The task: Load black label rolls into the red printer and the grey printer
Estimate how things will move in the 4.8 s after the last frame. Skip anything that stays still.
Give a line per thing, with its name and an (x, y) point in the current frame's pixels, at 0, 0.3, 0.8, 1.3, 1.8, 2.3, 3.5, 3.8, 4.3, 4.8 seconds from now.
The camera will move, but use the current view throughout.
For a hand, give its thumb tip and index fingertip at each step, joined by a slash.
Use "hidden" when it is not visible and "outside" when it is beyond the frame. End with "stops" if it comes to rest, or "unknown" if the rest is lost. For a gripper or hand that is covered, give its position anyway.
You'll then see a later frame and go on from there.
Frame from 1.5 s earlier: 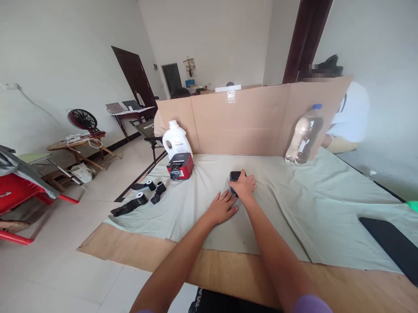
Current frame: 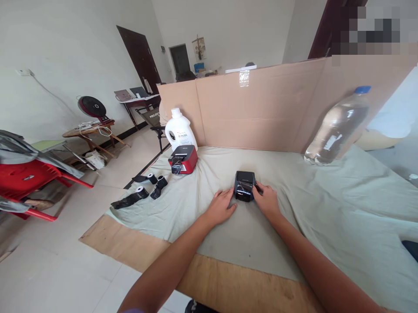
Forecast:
left hand: (235, 205)/(237, 189) (232, 188)/(236, 187) (233, 182)/(233, 185) stops

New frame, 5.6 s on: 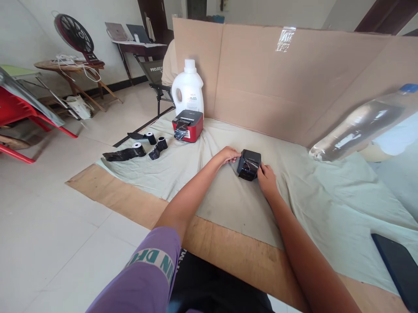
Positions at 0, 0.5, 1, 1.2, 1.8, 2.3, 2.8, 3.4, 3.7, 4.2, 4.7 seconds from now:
black label roll with white core: hidden hidden hidden hidden hidden hidden hidden hidden hidden (251, 151) (165, 154)
left hand: (241, 159)/(237, 157) (239, 158)/(241, 158) (236, 163)/(240, 161) (236, 162)/(238, 164) (236, 157)/(241, 154) (242, 157)/(245, 147) (239, 157)/(244, 149) (245, 154)/(249, 154) (246, 161)/(249, 159) (244, 154)/(243, 151) (168, 158)/(163, 157)

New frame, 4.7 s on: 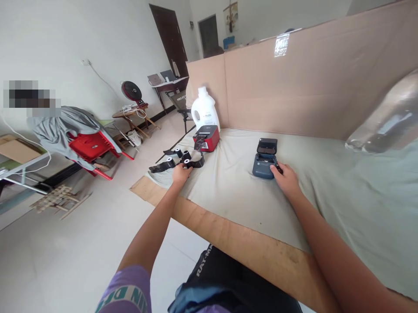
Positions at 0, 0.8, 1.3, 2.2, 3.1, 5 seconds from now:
grey label printer: (265, 163) (266, 163) (266, 163) (266, 162) (265, 162) (276, 163)
small black label roll: (186, 155) (189, 138) (268, 154) (268, 157) hidden hidden
left hand: (191, 167)/(188, 166) (193, 141)/(192, 136) (267, 153)/(265, 147) (258, 171)/(267, 163) (259, 171)/(266, 163) (276, 181)/(274, 159)
right hand: (273, 166)/(272, 164) (273, 166)/(277, 159) (269, 156)/(263, 153) (269, 158)/(270, 156) (269, 154)/(275, 147) (292, 154)/(280, 152)

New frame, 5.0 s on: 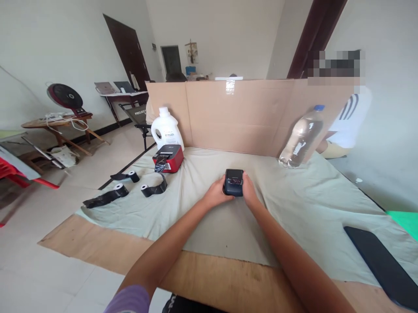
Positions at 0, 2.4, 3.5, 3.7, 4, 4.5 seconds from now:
grey label printer: (234, 183) hidden (308, 183) stops
red label printer: (168, 158) (165, 153) (225, 176) stops
left hand: (236, 198)/(233, 176) (159, 152)/(161, 150) (219, 182)/(216, 170) stops

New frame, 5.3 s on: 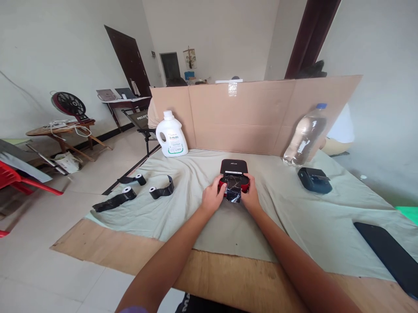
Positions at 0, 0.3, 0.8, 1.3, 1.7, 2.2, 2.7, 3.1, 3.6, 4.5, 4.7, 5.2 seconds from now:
black label roll with white core: hidden hidden hidden hidden hidden hidden hidden (232, 170) (223, 153) (172, 149) (162, 164) (171, 170)
left hand: (225, 186)/(224, 178) (222, 180)/(225, 179) (222, 175)/(221, 181) (221, 177)/(223, 180) (221, 178)/(224, 178) (220, 178)/(223, 177) (221, 178)/(223, 176) (222, 178)/(223, 176) (220, 178)/(223, 177) (222, 176)/(226, 175) (217, 175)/(221, 173) (216, 176)/(222, 172)
right hand: (237, 189)/(243, 176) (237, 189)/(243, 176) (238, 189)/(242, 176) (239, 189)/(243, 174) (240, 190)/(244, 173) (238, 189)/(243, 174) (240, 170)/(233, 167) (231, 175)/(231, 175) (214, 146)/(217, 152) (168, 149)/(171, 148) (159, 162)/(164, 164) (170, 173)/(170, 168)

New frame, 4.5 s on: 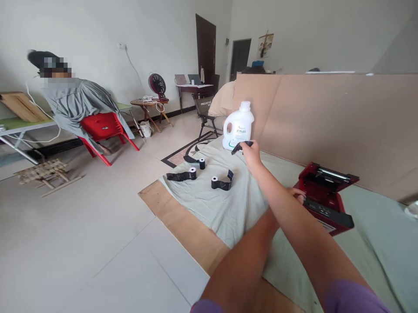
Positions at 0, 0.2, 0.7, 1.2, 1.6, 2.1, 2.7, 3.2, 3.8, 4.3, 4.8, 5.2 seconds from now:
black label roll with white core: (216, 183) (216, 183) (216, 183) (216, 183) (214, 182) (268, 175) (339, 185) (332, 193) (327, 198) (317, 203) hidden hidden
black label roll with white core: (246, 145) (228, 156) (231, 164) (235, 167) stops
left hand: (302, 197)/(307, 198) (300, 196)/(309, 196) (298, 196)/(310, 195) (297, 196)/(309, 195) (298, 197)/(307, 194) (294, 197)/(299, 198) (295, 199)/(303, 198) (293, 198)/(288, 184) (303, 207)/(312, 206) (312, 222)/(322, 220) (311, 221)/(322, 219) (311, 219)/(323, 211)
right hand: (242, 144)/(245, 143) (225, 153)/(229, 156) (230, 167)/(231, 162) (236, 170)/(232, 163) (215, 185)/(215, 181) (273, 179)/(272, 172) (348, 194)/(346, 184) (343, 196)/(337, 193) (331, 202)/(322, 196) (319, 198)/(311, 192) (362, 185)/(363, 180) (348, 211)/(357, 196)

